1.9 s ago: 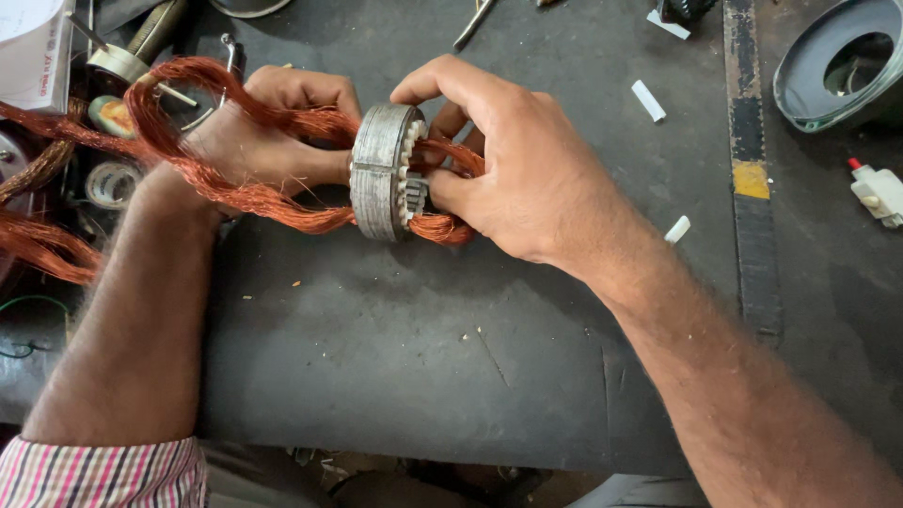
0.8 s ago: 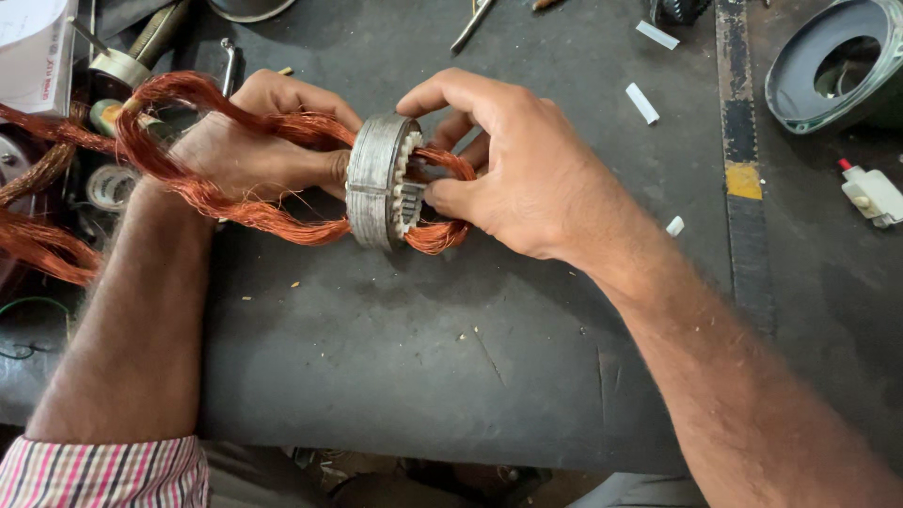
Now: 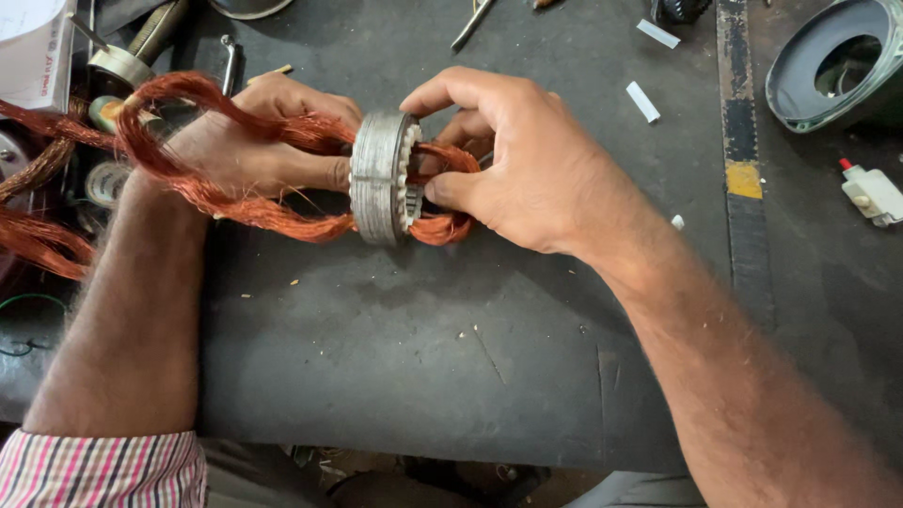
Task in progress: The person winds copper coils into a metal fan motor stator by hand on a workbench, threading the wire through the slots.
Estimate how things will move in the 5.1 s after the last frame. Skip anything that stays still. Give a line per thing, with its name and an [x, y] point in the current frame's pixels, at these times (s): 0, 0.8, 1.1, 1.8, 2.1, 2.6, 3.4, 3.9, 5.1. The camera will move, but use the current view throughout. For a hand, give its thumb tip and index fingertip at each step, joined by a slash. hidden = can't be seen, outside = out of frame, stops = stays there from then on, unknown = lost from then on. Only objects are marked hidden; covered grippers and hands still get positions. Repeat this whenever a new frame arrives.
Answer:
looped copper wire coil: [246, 210] [242, 199] [252, 193] [251, 206] [255, 198] [247, 199] [248, 194] [255, 206] [255, 205]
left hand: [364, 176]/[381, 164] [355, 170]/[370, 160] [362, 172]/[364, 165] [359, 165]/[356, 153] [366, 168]/[365, 157] [362, 155]/[353, 142] [360, 160]/[316, 150] [365, 169]/[365, 145] [376, 154]/[354, 145]
right hand: [422, 188]/[407, 117] [412, 180]/[406, 105] [436, 170]/[416, 100] [411, 186]/[406, 110] [431, 177]/[412, 111] [426, 179]/[417, 110] [430, 166]/[422, 112] [418, 169]/[424, 117] [419, 185]/[417, 129]

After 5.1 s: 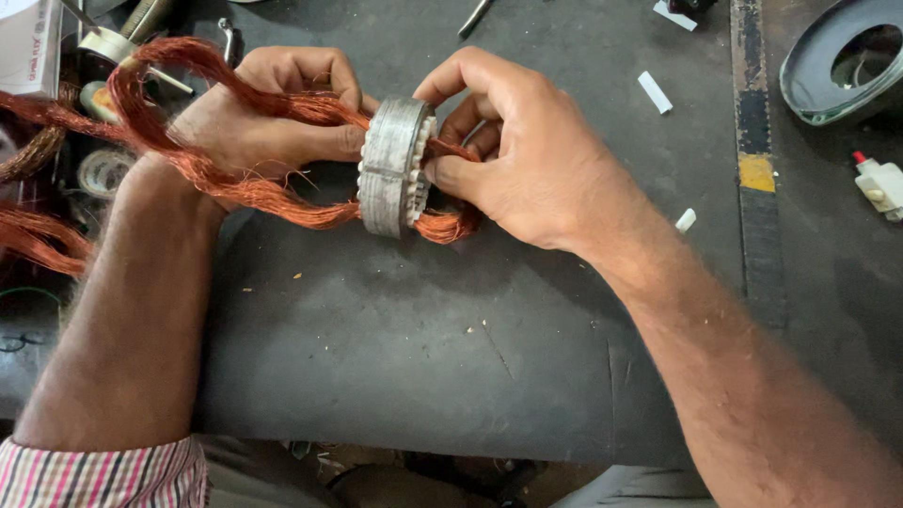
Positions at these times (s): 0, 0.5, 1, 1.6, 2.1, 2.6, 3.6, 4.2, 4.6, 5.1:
metal motor stator ring: [395, 167] [393, 160] [401, 164] [395, 165] [411, 152] [390, 152] [391, 154] [395, 152] [389, 151] [395, 154]
looped copper wire coil: [248, 192] [246, 186] [246, 187] [246, 188] [258, 157] [249, 182] [249, 179] [250, 165] [248, 158] [250, 165]
left hand: [374, 140]/[351, 131] [376, 146]/[350, 128] [378, 137]/[353, 132] [368, 145]/[346, 127] [376, 157]/[388, 129] [364, 158]/[380, 140] [380, 139]/[385, 125] [383, 143]/[380, 136] [374, 144]/[357, 135] [365, 150]/[376, 126]
right hand: [420, 173]/[417, 114] [451, 186]/[442, 149] [458, 194]/[431, 189] [450, 189]/[439, 162] [463, 174]/[457, 164] [443, 164]/[432, 147] [454, 181]/[419, 171] [436, 177]/[439, 156] [435, 162]/[433, 142] [442, 169]/[434, 149]

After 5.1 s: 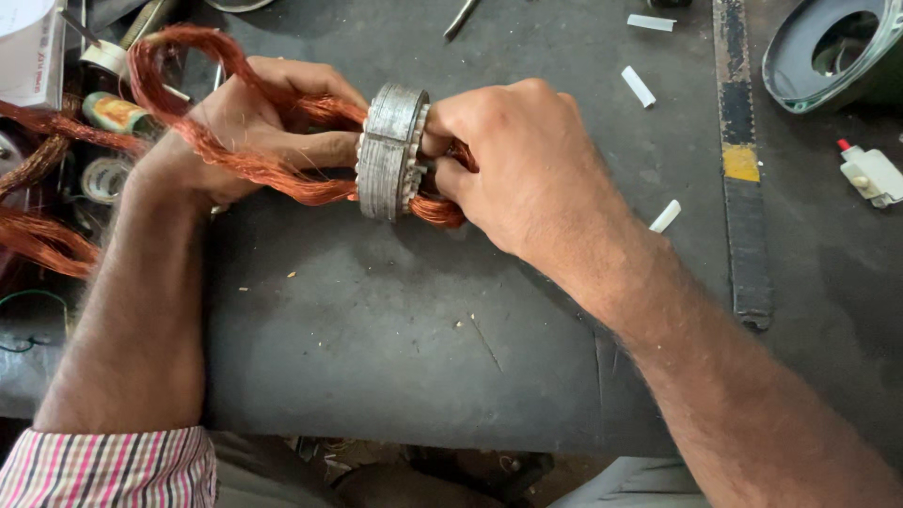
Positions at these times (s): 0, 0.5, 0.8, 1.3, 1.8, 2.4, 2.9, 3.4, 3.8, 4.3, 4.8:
metal motor stator ring: [391, 152] [384, 151] [377, 155] [373, 147] [387, 152] [382, 156] [378, 153] [377, 155] [376, 154] [380, 149] [388, 147]
looped copper wire coil: [250, 167] [245, 170] [238, 184] [232, 174] [249, 166] [240, 181] [238, 168] [238, 184] [239, 178] [251, 162] [248, 156]
left hand: [361, 149]/[372, 126] [353, 154]/[362, 131] [350, 160]/[362, 132] [352, 141]/[355, 127] [361, 157]/[372, 132] [354, 148]/[348, 130] [353, 147]/[360, 130] [358, 157]/[369, 136] [365, 157]/[368, 138] [367, 143]/[366, 126] [364, 135]/[351, 122]
right hand: [436, 166]/[429, 147] [433, 173]/[428, 146] [425, 165]/[415, 141] [422, 164]/[419, 138] [438, 165]/[446, 158] [434, 177]/[406, 157] [430, 178]/[407, 156] [431, 166]/[428, 146] [421, 166]/[422, 146] [431, 170]/[435, 152] [443, 183]/[415, 162]

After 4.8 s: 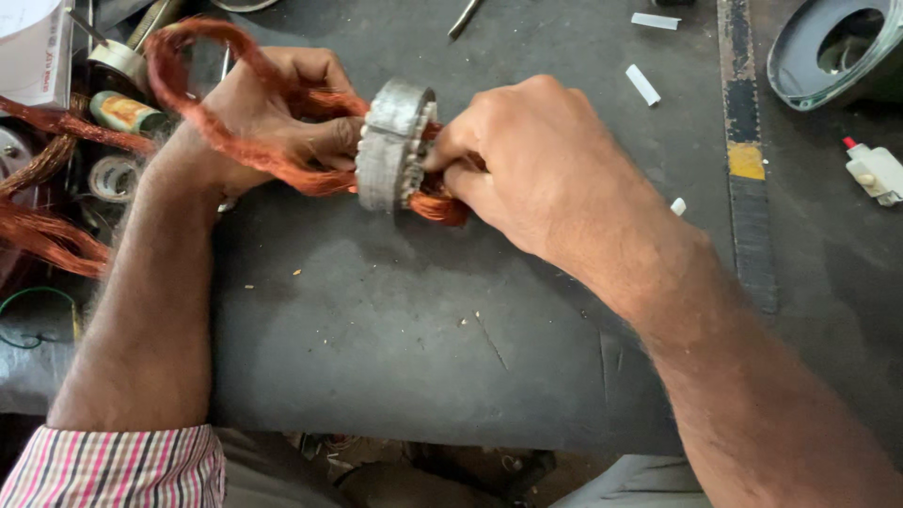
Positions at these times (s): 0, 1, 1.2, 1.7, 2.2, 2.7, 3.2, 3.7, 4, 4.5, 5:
metal motor stator ring: [395, 147] [389, 157] [383, 165] [389, 151] [394, 154] [395, 143] [396, 156] [398, 158] [402, 156] [395, 158] [396, 149]
looped copper wire coil: [257, 155] [254, 174] [249, 181] [255, 161] [257, 172] [260, 152] [260, 161] [263, 164] [268, 154] [264, 163] [259, 150]
left hand: [371, 134]/[358, 122] [375, 151]/[379, 130] [375, 153]/[379, 137] [373, 142]/[381, 128] [386, 157]/[392, 133] [389, 130]/[381, 134] [387, 142]/[382, 131] [385, 157]/[380, 132] [386, 150]/[381, 132] [384, 149]/[382, 129] [379, 126]/[373, 115]
right hand: [450, 182]/[422, 162] [429, 153]/[444, 122] [423, 158]/[435, 127] [433, 159]/[442, 108] [427, 157]/[445, 118] [450, 163]/[427, 135] [450, 190]/[433, 165] [444, 185]/[443, 154] [442, 184]/[449, 153] [443, 179]/[439, 153] [436, 166]/[434, 148]

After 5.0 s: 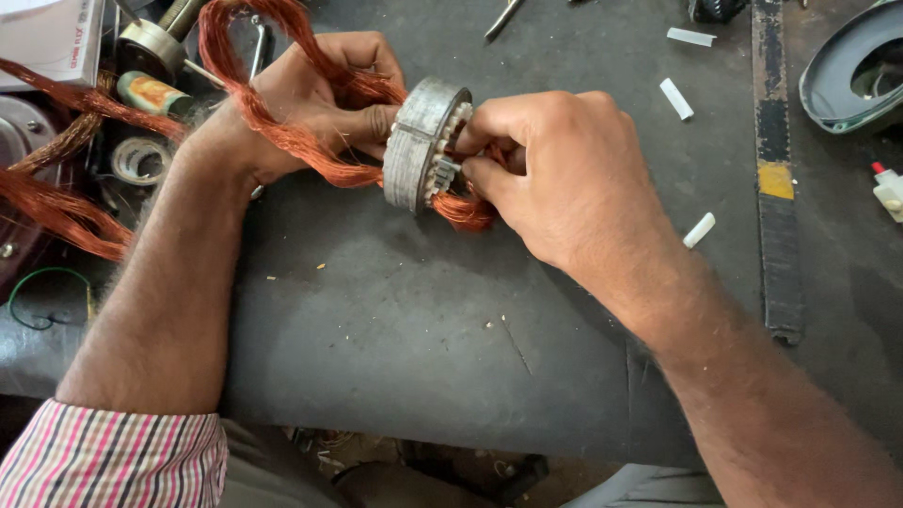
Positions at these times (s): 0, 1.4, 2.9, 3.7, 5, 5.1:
looped copper wire coil: [291, 140] [287, 160] [292, 153] [290, 161] [291, 158] [296, 153]
left hand: [411, 121]/[403, 111] [362, 155]/[379, 138] [406, 142]/[415, 128] [394, 136]/[383, 121] [405, 141]/[368, 126] [405, 140]/[369, 128]
right hand: [466, 165]/[465, 147] [468, 169]/[456, 156] [463, 171]/[472, 147] [475, 176]/[464, 151] [467, 163]/[482, 151] [469, 169]/[487, 156]

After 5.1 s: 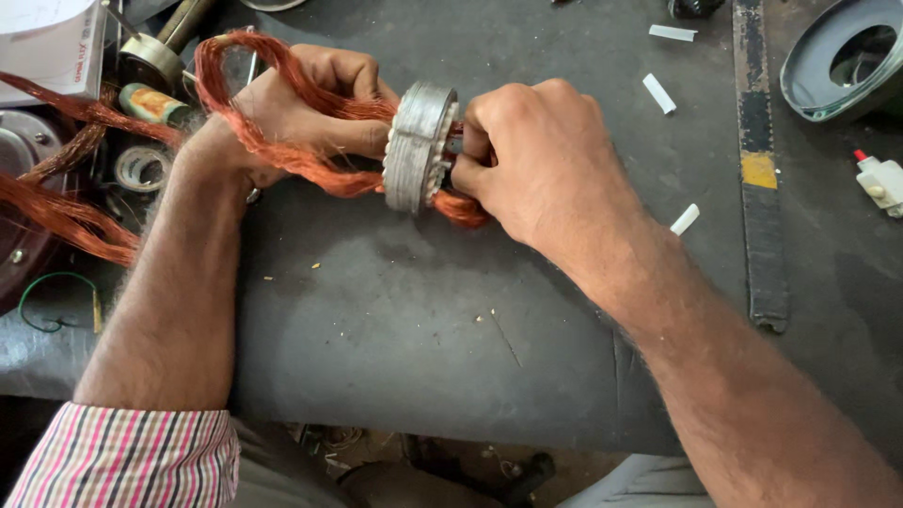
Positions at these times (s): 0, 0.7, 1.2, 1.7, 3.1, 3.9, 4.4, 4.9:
metal motor stator ring: [419, 147] [404, 163] [407, 156] [418, 153] [408, 163] [410, 161] [413, 157] [411, 145]
looped copper wire coil: [289, 158] [280, 171] [279, 161] [289, 163] [280, 177] [281, 175] [285, 168] [279, 157]
left hand: [396, 143]/[360, 132] [387, 135]/[400, 111] [393, 135]/[395, 120] [400, 158]/[411, 128] [404, 168]/[398, 139] [397, 158]/[400, 142] [395, 159]/[396, 139] [384, 141]/[364, 131]
right hand: [459, 168]/[476, 155] [444, 157]/[464, 126] [441, 162]/[457, 133] [453, 160]/[458, 131] [439, 158]/[459, 130] [442, 161]/[456, 145] [448, 165]/[454, 148] [455, 166]/[454, 144]

